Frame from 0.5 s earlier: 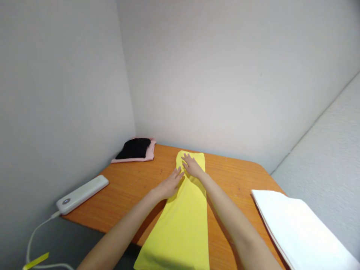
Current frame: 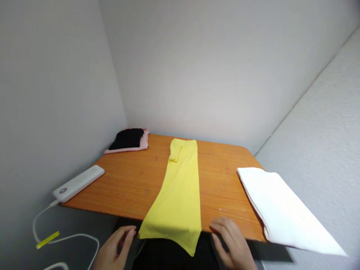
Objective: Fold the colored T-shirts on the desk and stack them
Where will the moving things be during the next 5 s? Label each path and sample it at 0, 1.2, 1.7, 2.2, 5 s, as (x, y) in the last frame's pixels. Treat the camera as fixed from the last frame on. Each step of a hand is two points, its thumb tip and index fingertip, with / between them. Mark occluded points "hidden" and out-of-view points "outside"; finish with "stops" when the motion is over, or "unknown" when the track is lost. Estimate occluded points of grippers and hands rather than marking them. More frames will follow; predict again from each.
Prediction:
yellow T-shirt: (180, 191) (181, 202) (182, 185) (185, 187) (271, 183)
black printed T-shirt: (128, 138) (128, 138) (128, 138) (128, 138) (164, 169)
left hand: (135, 230)/(137, 227) (142, 198)/(150, 177) (165, 187)/(160, 193) (181, 164)/(175, 164) (146, 167)/(153, 165)
right hand: (212, 238)/(208, 231) (221, 193)/(214, 191) (207, 194)/(209, 202) (204, 199)/(206, 199) (253, 199)/(252, 186)

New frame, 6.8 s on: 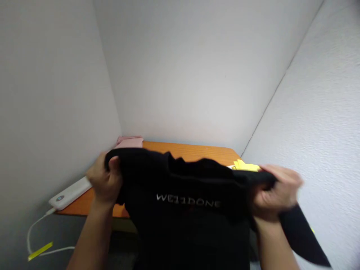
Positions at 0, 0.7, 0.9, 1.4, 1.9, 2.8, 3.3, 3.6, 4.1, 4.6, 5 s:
black printed T-shirt: (188, 214) (177, 193) (179, 187) (181, 183) (179, 188) (166, 193) (164, 193) (163, 194) (166, 194) (168, 185) (169, 183)
left hand: (117, 158)/(120, 156) (165, 167)/(161, 159) (166, 163)/(162, 156) (174, 165)/(173, 157) (222, 230)/(220, 220) (147, 209)/(148, 207) (138, 216)/(138, 219) (140, 220)/(143, 217) (131, 184)/(131, 187) (142, 166)/(138, 167) (152, 153)/(150, 153)

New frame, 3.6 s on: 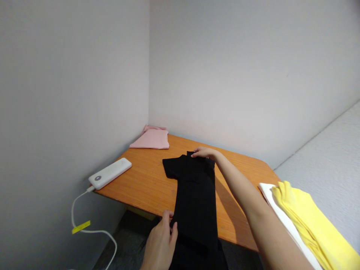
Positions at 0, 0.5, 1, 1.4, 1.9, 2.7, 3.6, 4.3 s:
black printed T-shirt: (195, 199) (195, 199) (199, 188) (206, 188) (213, 187) (208, 199) (211, 215) (300, 216)
left hand: (173, 222)/(174, 219) (166, 181)/(164, 184) (169, 160)/(165, 161) (183, 150)/(181, 150) (203, 177)/(204, 172) (189, 239)/(196, 197) (196, 198)/(186, 197) (287, 207)/(274, 193)
right hand: (189, 157)/(193, 158) (188, 163)/(187, 158) (178, 192)/(184, 175) (181, 211)/(183, 186) (205, 217)/(199, 200) (234, 247)/(216, 223) (228, 208)/(232, 214) (332, 224)/(327, 227)

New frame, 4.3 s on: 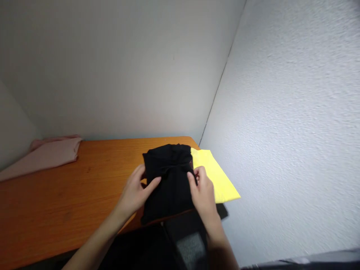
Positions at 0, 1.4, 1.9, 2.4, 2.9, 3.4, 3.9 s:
yellow T-shirt: (217, 178) (217, 178) (217, 178) (217, 178) (197, 155) (187, 166) (187, 166)
black printed T-shirt: (169, 180) (186, 162) (204, 178) (199, 176) (204, 174) (207, 181) (207, 181)
pink T-shirt: (48, 155) (48, 155) (37, 158) (58, 161) (79, 164) (95, 196) (85, 202)
white folded T-shirt: (166, 181) (166, 181) (166, 181) (166, 181) (187, 175) (184, 184) (184, 184)
left hand: (159, 177)/(156, 169) (168, 175)/(166, 172) (78, 156)/(65, 158) unknown

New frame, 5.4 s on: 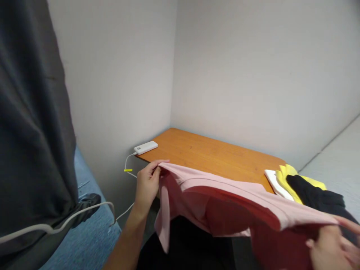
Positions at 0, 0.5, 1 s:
pink T-shirt: (231, 201) (221, 173) (217, 158)

